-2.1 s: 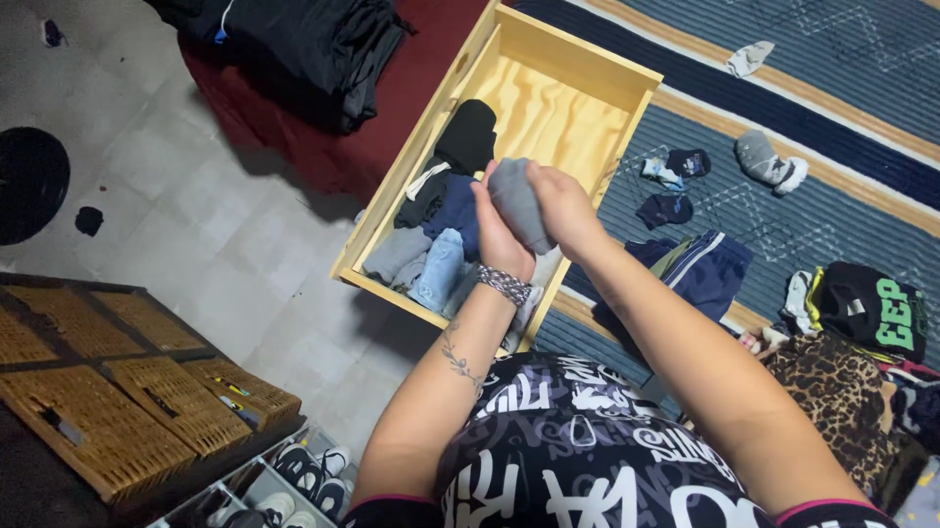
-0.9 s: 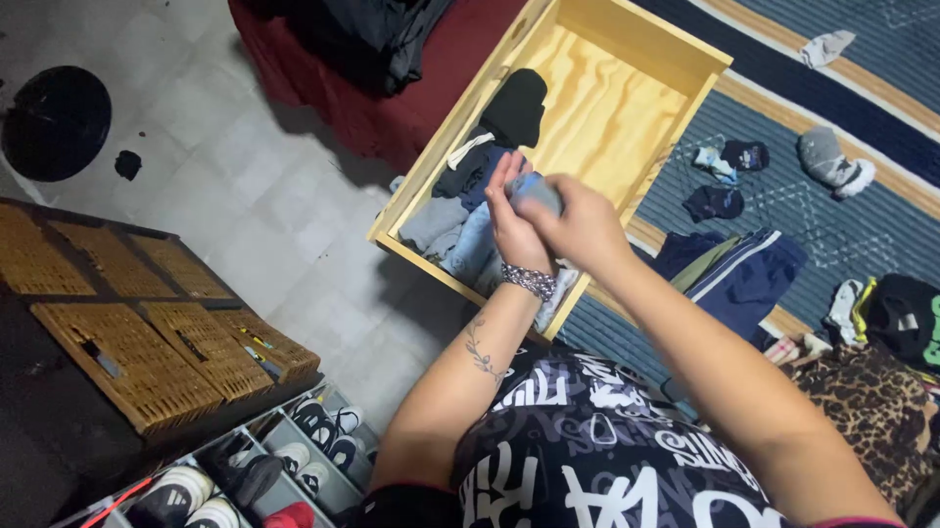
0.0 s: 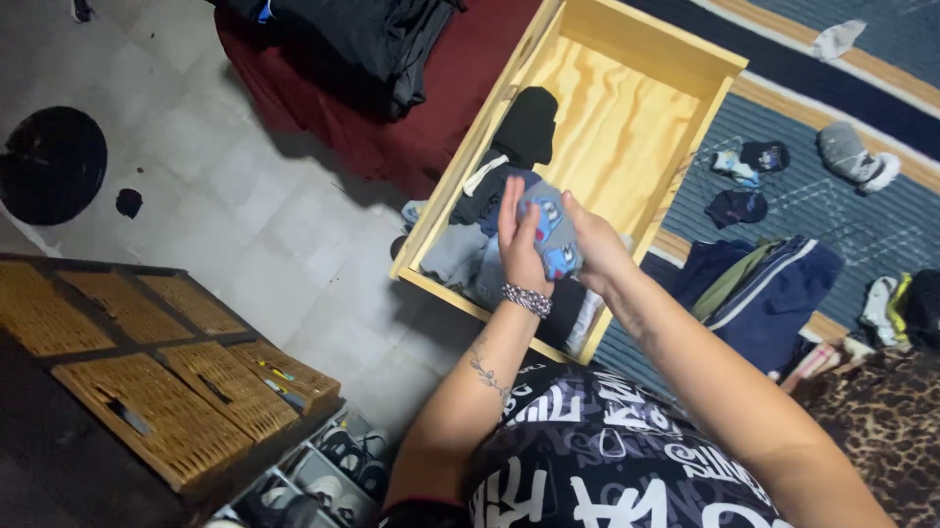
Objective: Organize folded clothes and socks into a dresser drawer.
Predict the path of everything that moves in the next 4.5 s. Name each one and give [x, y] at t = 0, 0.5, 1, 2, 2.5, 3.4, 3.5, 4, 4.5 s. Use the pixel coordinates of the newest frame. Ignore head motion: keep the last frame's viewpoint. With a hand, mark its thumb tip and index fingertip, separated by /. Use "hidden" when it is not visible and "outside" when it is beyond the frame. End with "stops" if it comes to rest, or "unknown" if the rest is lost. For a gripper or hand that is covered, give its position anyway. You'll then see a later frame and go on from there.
gray garment with blue cartoon print: [549, 230] [550, 194] [574, 118] [549, 117] [549, 112] [542, 144] stops
navy pants with white stripes: [778, 305] [778, 305] [778, 305] [778, 305] [778, 305] [709, 295] [712, 299] [711, 290] [732, 243]
left hand: [534, 206]/[517, 175] [552, 190]/[552, 159] [520, 239]/[508, 203] [510, 242]/[505, 222] [510, 245]/[504, 224] [628, 277]/[622, 265] [672, 297]/[666, 284] [664, 307]/[655, 301] [659, 208]/[706, 211]
right hand: [568, 195]/[538, 206] [563, 197]/[552, 191] [571, 116]/[591, 127] [550, 127]/[568, 125] [547, 123]/[569, 116] [744, 321]/[749, 318] [741, 303]/[748, 303] [741, 258]/[756, 249] [722, 254]/[750, 230]

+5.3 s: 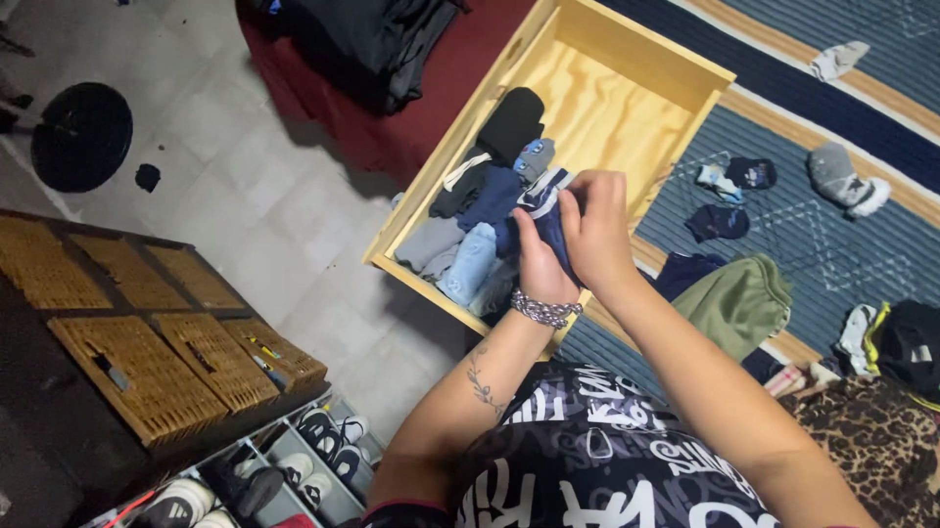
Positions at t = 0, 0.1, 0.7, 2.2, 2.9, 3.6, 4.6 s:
navy pants with white stripes: [549, 217] [540, 215] [559, 231] [566, 243] [564, 229] [578, 221] [561, 240]
left hand: [515, 210]/[562, 184] [514, 214]/[565, 193] [525, 210]/[560, 191] [526, 210]/[533, 183] [538, 210]/[524, 185] [530, 182]/[549, 158] [521, 206]/[551, 196]
right hand: [565, 195]/[570, 190] [555, 204]/[565, 195] [557, 198]/[583, 179] [583, 201]/[590, 197] [578, 186]/[585, 193] [560, 219]/[577, 174] [574, 203]/[579, 195]

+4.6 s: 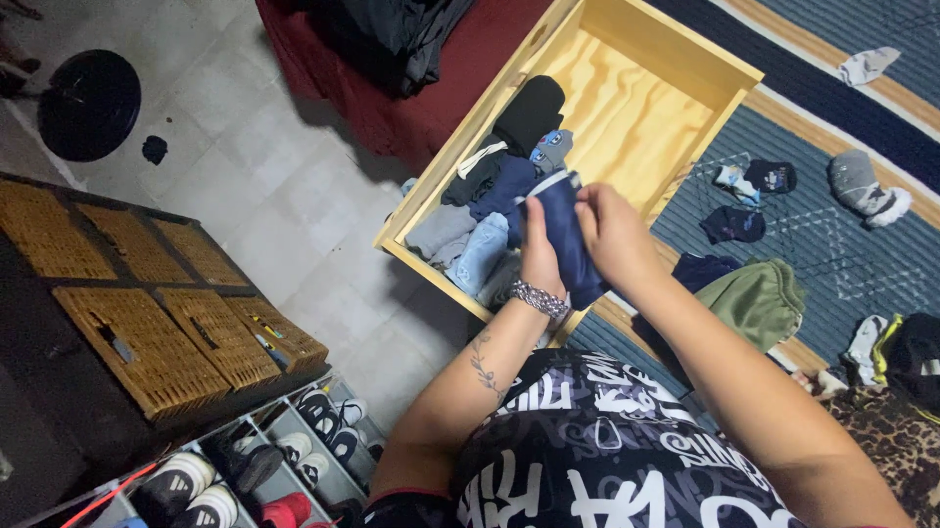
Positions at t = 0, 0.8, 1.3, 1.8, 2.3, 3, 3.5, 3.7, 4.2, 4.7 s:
navy pants with white stripes: [567, 238] [560, 259] [578, 170] [559, 144] [566, 134] [544, 173] stops
olive green pants: [754, 302] [754, 302] [754, 302] [754, 302] [754, 302] [669, 308] [699, 288] [713, 288] [777, 209] [642, 241]
left hand: [528, 200]/[559, 192] [544, 229]/[534, 213] [467, 248]/[453, 223] [475, 253]/[464, 233] [469, 260]/[462, 234] [559, 276]/[553, 247] [652, 307]/[657, 256] [650, 294]/[687, 263] [655, 244]/[666, 232] [616, 224]/[656, 231]
right hand: [582, 201]/[588, 193] [561, 244]/[550, 245] [575, 156]/[607, 165] [544, 139]/[584, 149] [533, 152]/[575, 137] [717, 297]/[725, 308] [706, 301]/[711, 275] [688, 328]/[706, 269] [741, 226]/[788, 211] [612, 262]/[660, 255]

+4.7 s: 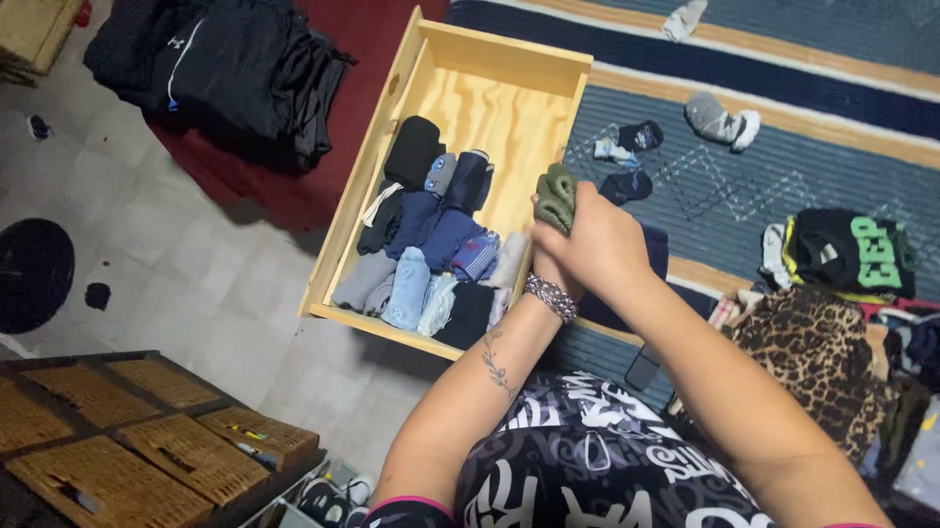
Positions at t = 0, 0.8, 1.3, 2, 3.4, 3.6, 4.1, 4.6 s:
olive green pants: [557, 201] [544, 241] [523, 208] [533, 235] [549, 245] [557, 243] [564, 236] [552, 236]
left hand: [537, 198]/[574, 190] [489, 217]/[534, 190] [460, 233]/[486, 180] [518, 207]/[497, 179] [517, 262]/[510, 189] [539, 258]/[526, 182] [543, 251]/[518, 173] [576, 232]/[535, 171]
right hand: [532, 228]/[575, 205] [538, 204]/[553, 203] [513, 219]/[542, 182] [554, 227]/[551, 210] [566, 190]/[543, 211] [570, 189]/[556, 196] [606, 174]/[552, 179] [566, 188]/[548, 180]

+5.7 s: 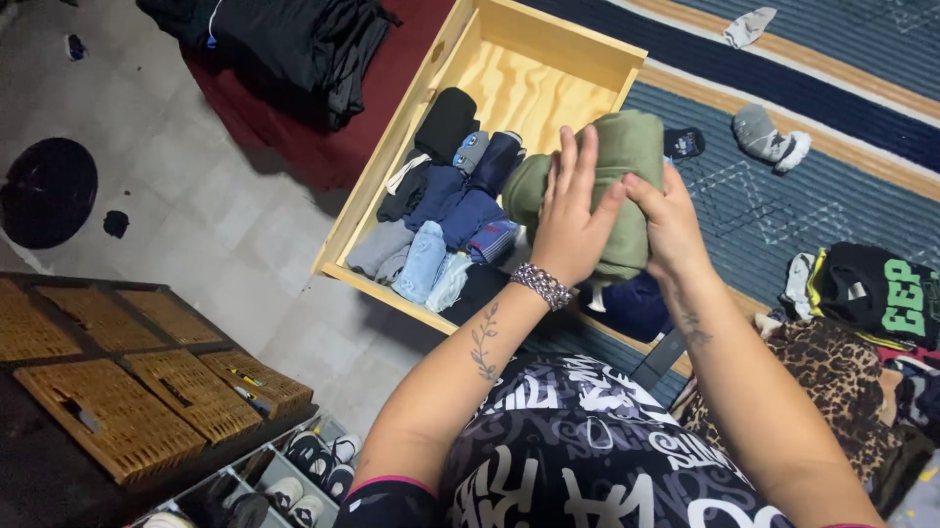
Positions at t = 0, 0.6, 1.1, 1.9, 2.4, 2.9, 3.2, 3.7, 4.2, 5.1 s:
olive green pants: [605, 195] [603, 197] [584, 218] [592, 212] [585, 260] [566, 191] [556, 185] [551, 183] [543, 182] [504, 223]
left hand: [619, 188]/[591, 130] [562, 143]/[570, 128] [549, 173]/[529, 170] [550, 175]/[598, 190] [540, 221]/[583, 228] [523, 205]/[518, 203] [529, 233]/[524, 226] [542, 229]/[551, 203] [525, 229]/[539, 207] [553, 303]/[559, 289]
right hand: [630, 177]/[625, 154] [622, 178]/[609, 155] [635, 197]/[618, 169] [620, 180]/[590, 178] [611, 231]/[572, 245] [566, 192]/[583, 178] [549, 192]/[582, 178] [547, 199]/[570, 190] [540, 216]/[554, 217] [701, 331]/[706, 323]

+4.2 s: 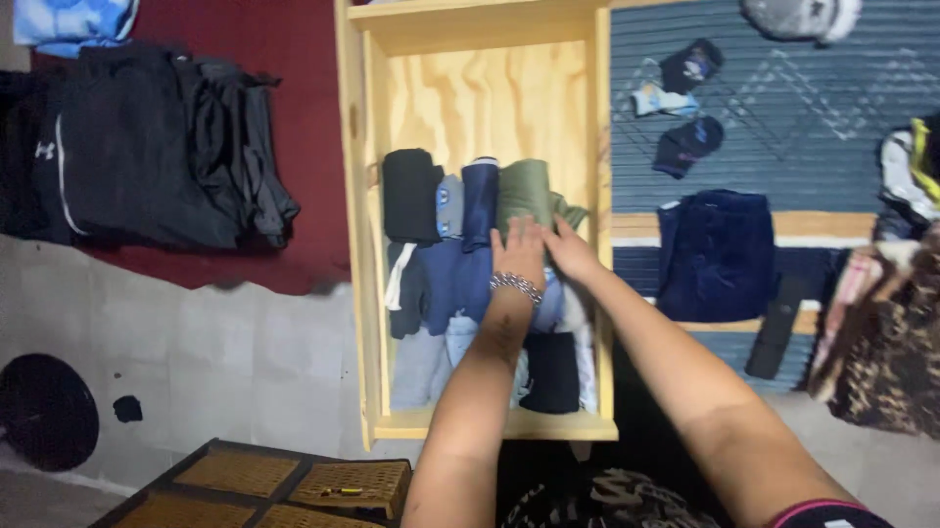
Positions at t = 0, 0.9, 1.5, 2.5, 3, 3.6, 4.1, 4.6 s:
olive green pants: [529, 198] [513, 278] [513, 278] [513, 278] [513, 278] [513, 278] [513, 278] hidden
black pants with white stripes: hidden outside outside outside outside [738, 358] [765, 494] [756, 406]
left hand: [536, 256]/[538, 221] [616, 345]/[614, 322] [791, 425]/[793, 413] outside outside [710, 470]/[726, 450] outside outside/[860, 501]
right hand: [543, 229]/[557, 215] [812, 305]/[812, 287] outside unknown

